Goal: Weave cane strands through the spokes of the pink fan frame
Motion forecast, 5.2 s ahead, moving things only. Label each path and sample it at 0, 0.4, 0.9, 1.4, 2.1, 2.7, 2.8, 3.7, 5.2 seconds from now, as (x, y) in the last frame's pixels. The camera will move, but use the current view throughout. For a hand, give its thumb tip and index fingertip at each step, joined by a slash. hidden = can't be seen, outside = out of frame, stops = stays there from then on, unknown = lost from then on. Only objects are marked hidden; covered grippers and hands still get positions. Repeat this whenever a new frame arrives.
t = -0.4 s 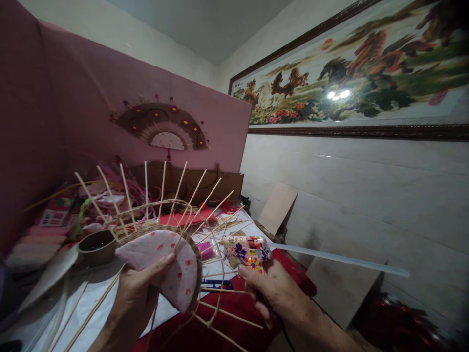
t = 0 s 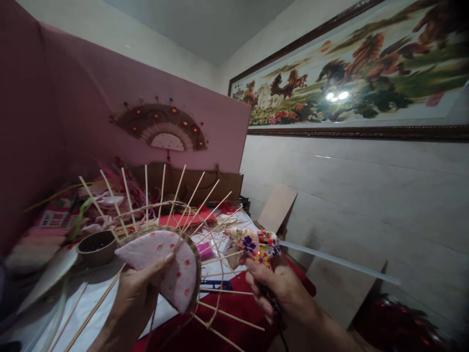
pink fan frame with spokes and woven cane: (163, 263) (161, 262) (154, 260) (159, 261) (161, 263) stops
floral-patterned hot glue gun: (256, 245) (292, 213) (242, 247) (240, 242) hidden hidden hidden hidden hidden
left hand: (174, 253)/(164, 243) (168, 254)/(161, 244) (160, 252)/(153, 243) (169, 251)/(160, 243) (170, 253)/(161, 244) stops
right hand: (247, 257)/(254, 286) (284, 217)/(278, 220) (248, 251)/(246, 239) (227, 255)/(227, 258) (220, 247)/(220, 252) (222, 245)/(221, 252) stops

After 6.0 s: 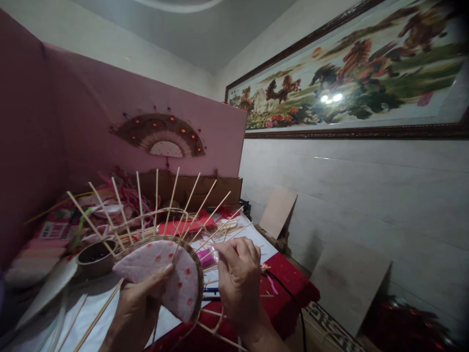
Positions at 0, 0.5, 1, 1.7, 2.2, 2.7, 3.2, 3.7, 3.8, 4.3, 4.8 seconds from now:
right hand: (225, 252)/(213, 248) (226, 252)/(212, 244) (225, 250)/(222, 251) (224, 249)/(222, 252) (223, 249)/(222, 251) (222, 248)/(223, 255) stops

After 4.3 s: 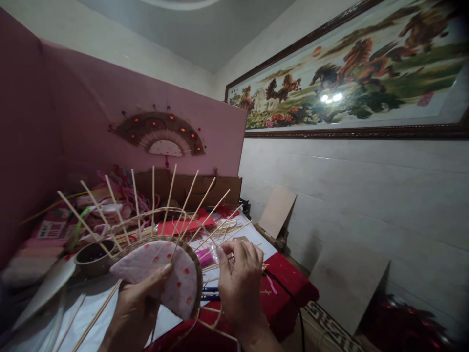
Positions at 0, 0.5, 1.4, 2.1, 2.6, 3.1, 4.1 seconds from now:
left hand: (170, 264)/(162, 257) (169, 264)/(162, 253) (169, 263)/(159, 253) (168, 264)/(160, 250) (164, 264)/(157, 252) (164, 263)/(156, 249) (162, 260)/(152, 247)
right hand: (222, 249)/(223, 253) (220, 248)/(224, 254) (239, 256)/(235, 255) (232, 269)/(224, 262) (262, 287)/(252, 285) (237, 303)/(224, 283) (239, 310)/(224, 288)

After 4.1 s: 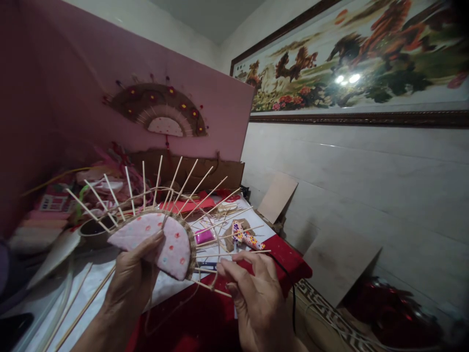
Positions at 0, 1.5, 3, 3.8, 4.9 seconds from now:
pink fan frame with spokes and woven cane: (156, 242) (157, 242) (164, 248) stops
left hand: (162, 235)/(152, 223) (163, 235)/(153, 226) (173, 240)/(164, 231) (178, 241)/(170, 234) (176, 241)/(169, 234)
right hand: (237, 282)/(223, 262) (237, 281)/(227, 253) (246, 240)/(247, 243) (269, 170)/(267, 174) (295, 133)/(286, 149)

